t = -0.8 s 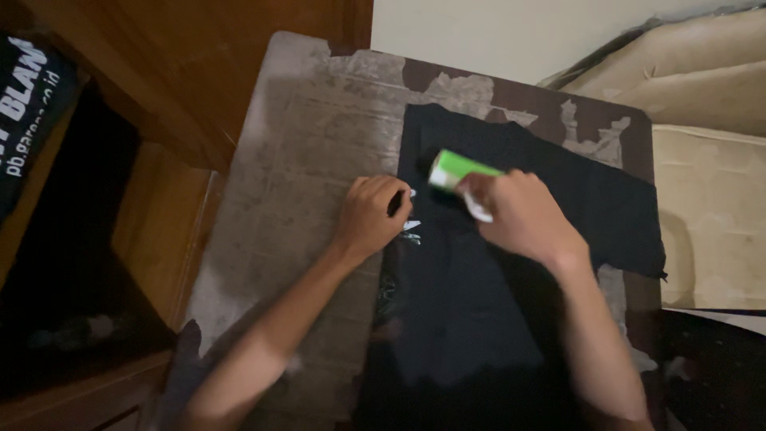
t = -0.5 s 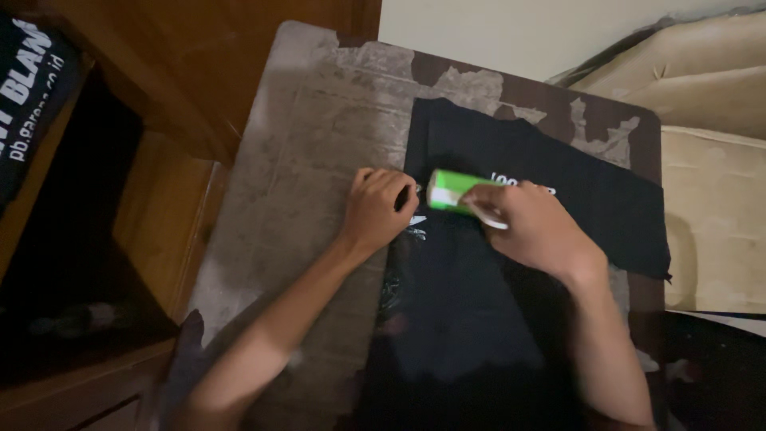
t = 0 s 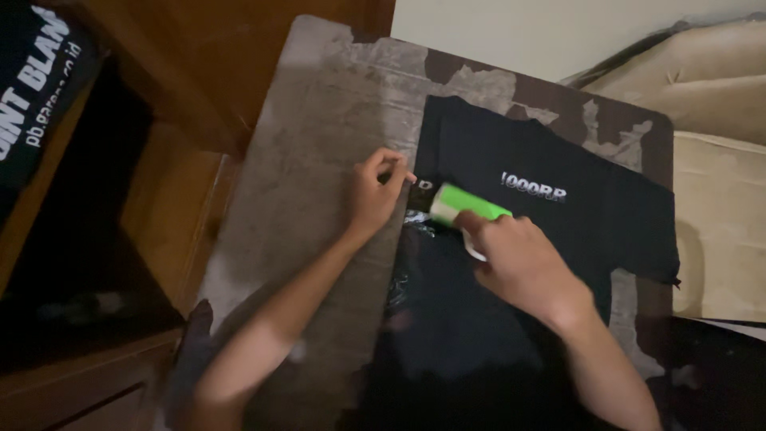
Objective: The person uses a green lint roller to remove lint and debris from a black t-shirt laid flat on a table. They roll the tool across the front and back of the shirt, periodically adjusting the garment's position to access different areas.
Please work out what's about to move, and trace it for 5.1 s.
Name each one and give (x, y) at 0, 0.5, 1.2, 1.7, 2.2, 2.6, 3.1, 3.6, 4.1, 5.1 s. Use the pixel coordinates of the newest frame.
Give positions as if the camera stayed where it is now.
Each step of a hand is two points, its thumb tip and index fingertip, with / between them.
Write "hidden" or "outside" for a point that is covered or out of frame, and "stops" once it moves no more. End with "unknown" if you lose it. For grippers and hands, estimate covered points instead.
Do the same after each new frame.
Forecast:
green lint roller with white handle: (468, 212) (417, 303) (419, 266) (339, 183) (330, 178) stops
black printed t-shirt: (485, 293) (485, 293) (485, 293) (485, 293) (485, 293) (485, 293) (485, 293) (564, 366) (511, 332) (460, 287)
left hand: (405, 158)/(405, 161) (405, 159)/(405, 159) (363, 136)/(370, 137) (328, 113)/(337, 110) (426, 197)/(427, 171) (452, 233)/(459, 196) (697, 252)/(675, 212) (650, 213)/(656, 183) (561, 138)/(544, 123) (444, 135)/(432, 120)
right hand: (483, 261)/(457, 227) (423, 365)/(408, 333) (412, 325)/(405, 294) (316, 240)/(313, 212) (498, 237)/(508, 204) (621, 264)/(661, 259) (656, 277)/(658, 262) (640, 283)/(658, 266) (647, 237)/(658, 228) (543, 140)/(545, 139)

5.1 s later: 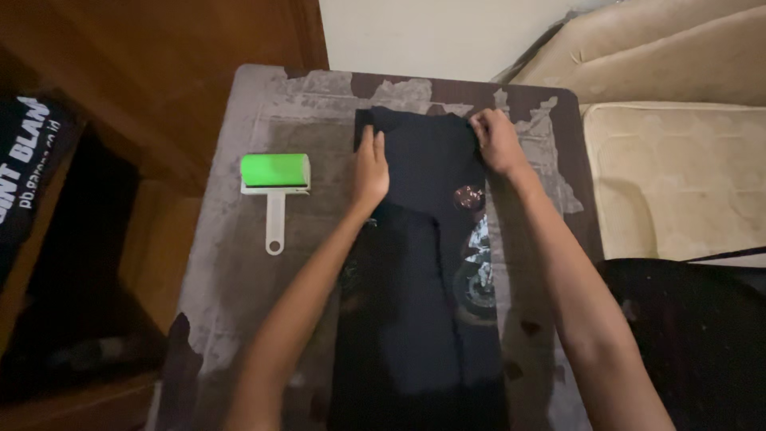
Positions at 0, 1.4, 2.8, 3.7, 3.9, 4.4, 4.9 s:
black printed t-shirt: (419, 263) (421, 261) (418, 284) stops
left hand: (381, 132)/(372, 122) (419, 173)/(402, 135) outside/(440, 400) outside outside outside/(435, 418) (439, 301)/(446, 279)
right hand: (474, 122)/(477, 121) (426, 165)/(432, 134) outside outside outside/(470, 421) outside (442, 387)/(451, 330)

